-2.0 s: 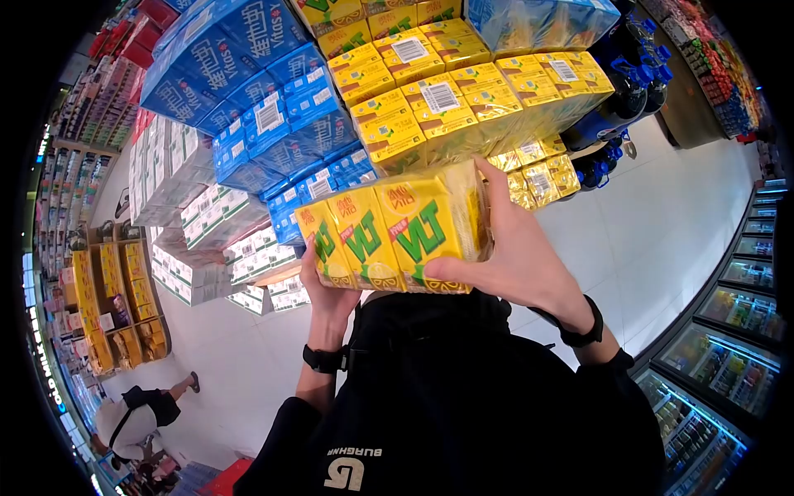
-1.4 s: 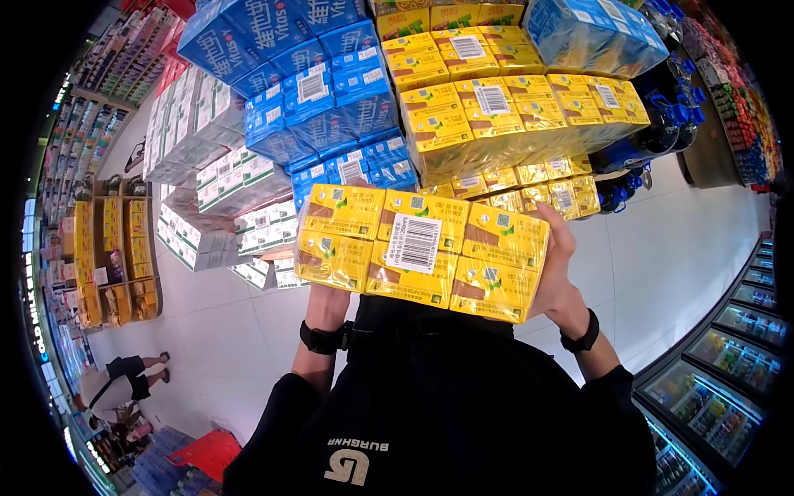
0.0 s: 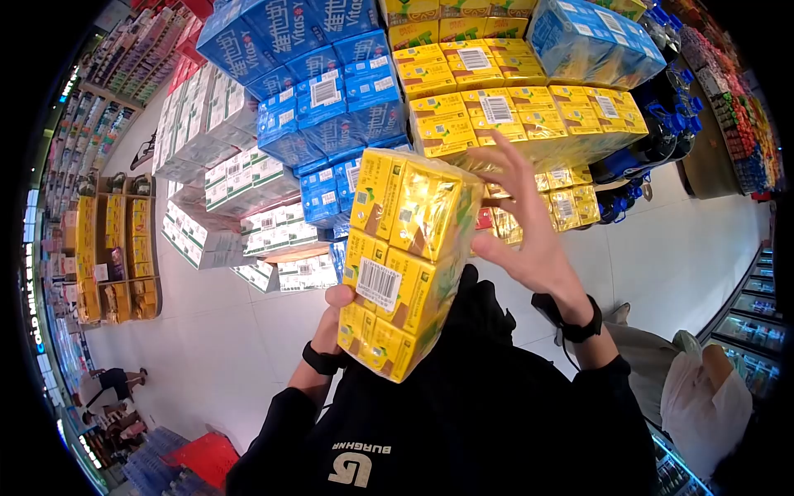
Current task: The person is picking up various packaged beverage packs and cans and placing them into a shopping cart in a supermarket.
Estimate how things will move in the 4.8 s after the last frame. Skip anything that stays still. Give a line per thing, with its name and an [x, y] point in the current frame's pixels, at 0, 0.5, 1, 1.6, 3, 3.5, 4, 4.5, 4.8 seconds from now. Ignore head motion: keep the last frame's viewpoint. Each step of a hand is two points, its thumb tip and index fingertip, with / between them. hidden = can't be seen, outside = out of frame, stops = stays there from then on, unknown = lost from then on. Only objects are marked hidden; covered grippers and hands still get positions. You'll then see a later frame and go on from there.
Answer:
yellow VLT lemon tea multipack: [407, 260] [433, 256] [407, 275] [387, 237] [436, 328] [414, 287] [432, 313] [424, 261] [429, 183]
left hand: [353, 288]/[389, 259] [390, 293]/[377, 226] [313, 256]/[334, 228] [311, 274]/[341, 259] [347, 259]/[387, 246] [356, 282]/[407, 285] [371, 284]/[427, 295] [355, 327]/[372, 256] [406, 277]/[364, 168]
right hand: [461, 254]/[489, 142] [474, 240]/[433, 235] [498, 203]/[428, 228] [477, 189]/[431, 197] [440, 330]/[453, 279] [436, 332]/[414, 314] [468, 335]/[418, 263] [456, 298]/[408, 208] [476, 221]/[407, 117]

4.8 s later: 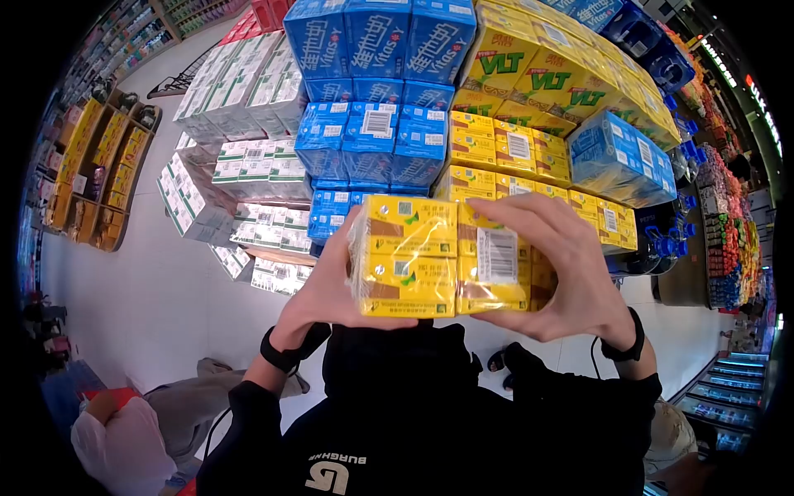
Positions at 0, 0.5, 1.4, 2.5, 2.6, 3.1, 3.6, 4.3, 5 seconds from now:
yellow VLT lemon tea multipack: [457, 257] [514, 120] [523, 123] stops
blue Vitasoy multipack: [622, 160] [622, 160] [622, 160] [625, 162] [625, 162] [631, 206] [595, 328] [335, 270] [335, 307]
left hand: [407, 328]/[398, 217] [490, 161]/[466, 88] [487, 152]/[469, 117] [499, 247]/[509, 216] [505, 248]/[516, 217] [544, 255]/[550, 228] [594, 286]/[584, 283] [273, 314]/[307, 253] [297, 378]/[245, 317]
right hand: [491, 306]/[478, 209] [543, 156]/[535, 81] [559, 151]/[574, 101] [625, 186]/[642, 129] [624, 188]/[644, 133] [634, 229]/[664, 206] [598, 364]/[609, 402] [419, 374]/[438, 290] [396, 296]/[344, 275]

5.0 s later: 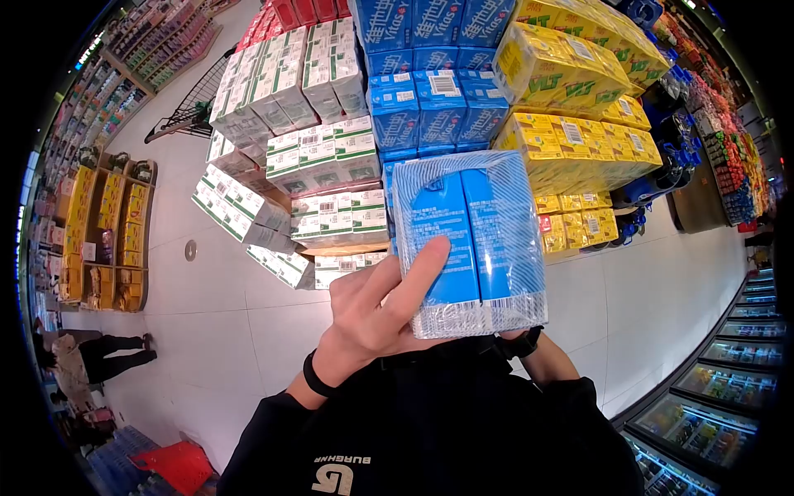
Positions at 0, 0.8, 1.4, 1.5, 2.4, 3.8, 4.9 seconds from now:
blue Vitasoy multipack: [469, 243] [416, 245] [385, 267] [384, 268] [399, 278] [378, 295] [384, 228]
left hand: [473, 311]/[437, 233] [327, 240]/[356, 235] [310, 237]/[356, 224] [307, 238]/[353, 224] [332, 330]/[315, 255] [330, 252]/[379, 257] [329, 269]/[339, 211]
right hand: [510, 227]/[458, 219] [495, 217]/[482, 208] [417, 275]/[443, 216] [410, 275]/[439, 215] [440, 335]/[495, 235] [416, 218]/[394, 201] [477, 235]/[438, 226]

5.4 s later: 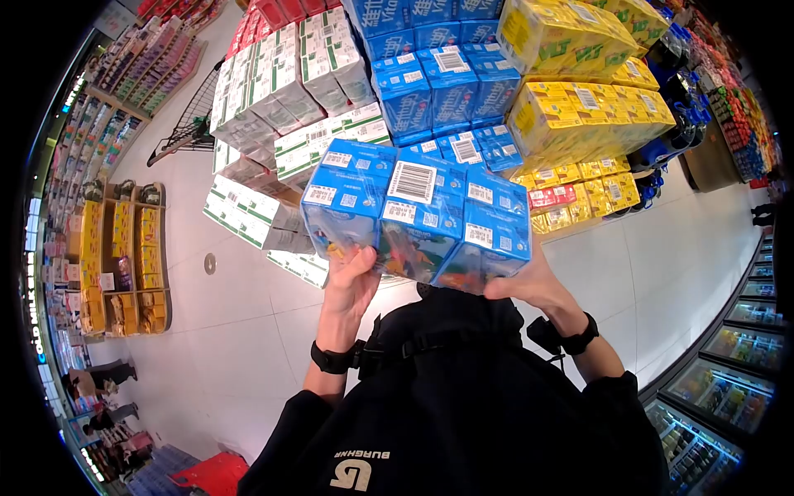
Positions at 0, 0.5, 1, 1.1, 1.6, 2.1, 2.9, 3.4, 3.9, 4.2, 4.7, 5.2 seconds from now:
blue Vitasoy multipack: [417, 213] [436, 226] [434, 238] [436, 240] [442, 237] [438, 221] [426, 194] [374, 229] [361, 286] [396, 318] [417, 212] [454, 149]
left hand: [371, 258]/[366, 210] [385, 290]/[370, 234] [377, 300]/[367, 254] [378, 300]/[364, 251] [389, 300]/[372, 245] [328, 269]/[362, 218] [360, 251]/[367, 224] [284, 228]/[322, 197] [311, 250]/[351, 229] [362, 249]/[400, 240] [306, 235]/[396, 204] [383, 165]/[437, 154]
right hand: [488, 279]/[482, 197] [487, 294]/[507, 173] unknown

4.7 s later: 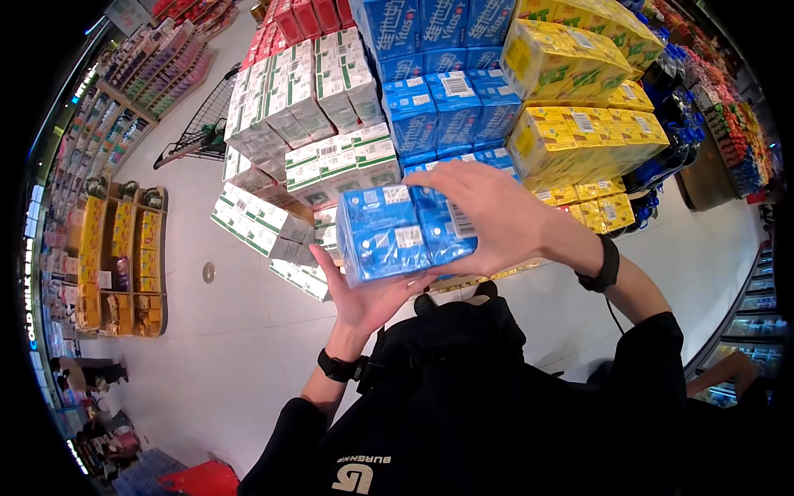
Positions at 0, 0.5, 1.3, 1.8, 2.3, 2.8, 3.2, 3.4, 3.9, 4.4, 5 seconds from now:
blue Vitasoy multipack: [422, 227] [457, 170] [462, 166] [464, 161] stops
red milk carton four-pack: [522, 220] [522, 220] [522, 220] [522, 220] [522, 220] [509, 223] [511, 227] [526, 262] [531, 314] [556, 349] [522, 377]
left hand: [316, 244]/[402, 220] [390, 182]/[441, 174] [448, 206]/[389, 146] [456, 196]/[401, 139] [454, 198]/[402, 141] [414, 248]/[392, 212] [418, 281]/[414, 267] [435, 269]/[450, 270] [530, 304]/[529, 295] [551, 352]/[545, 339] [519, 380]/[510, 371]
right hand: [438, 265]/[415, 180] [473, 185]/[436, 126] [491, 181]/[465, 125] [508, 172]/[481, 118] [492, 182]/[483, 127] [513, 237]/[512, 212] [520, 238]/[515, 218] [535, 266]/[525, 256] [565, 325]/[560, 302] [576, 363]/[570, 350] [533, 387]/[528, 369]

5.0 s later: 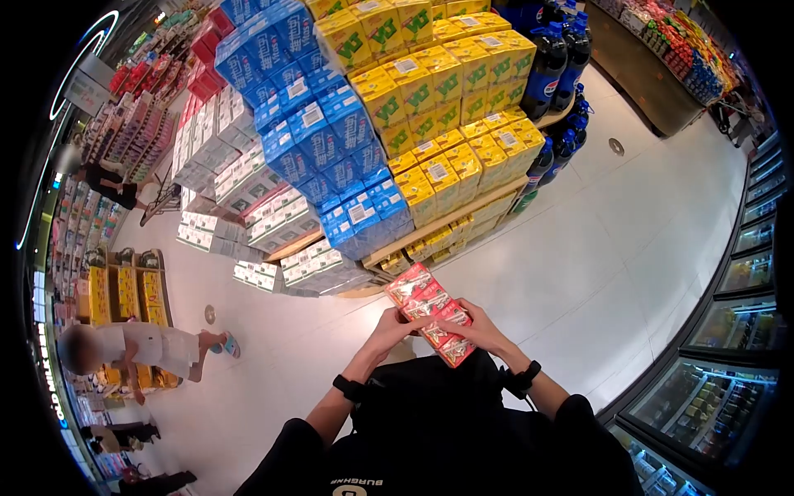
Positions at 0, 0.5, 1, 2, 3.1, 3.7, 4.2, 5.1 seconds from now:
red milk carton four-pack: [432, 315] [283, 361] [232, 320] [164, 260] [174, 57] [200, 28] hidden hidden
left hand: [429, 319]/[425, 314] [241, 349]/[259, 344] [176, 315]/[204, 313] [162, 256]/[167, 249] [164, 179]/[168, 177] [162, 172]/[166, 170] [157, 185]/[161, 181] [218, 320]/[224, 316]
right hand: [441, 323]/[443, 308] [291, 353]/[295, 352] [234, 312]/[229, 319] [158, 260]/[172, 255] [170, 59]/[177, 45] [201, 28]/[195, 19] [146, 149]/[146, 140] [223, 332]/[227, 325]

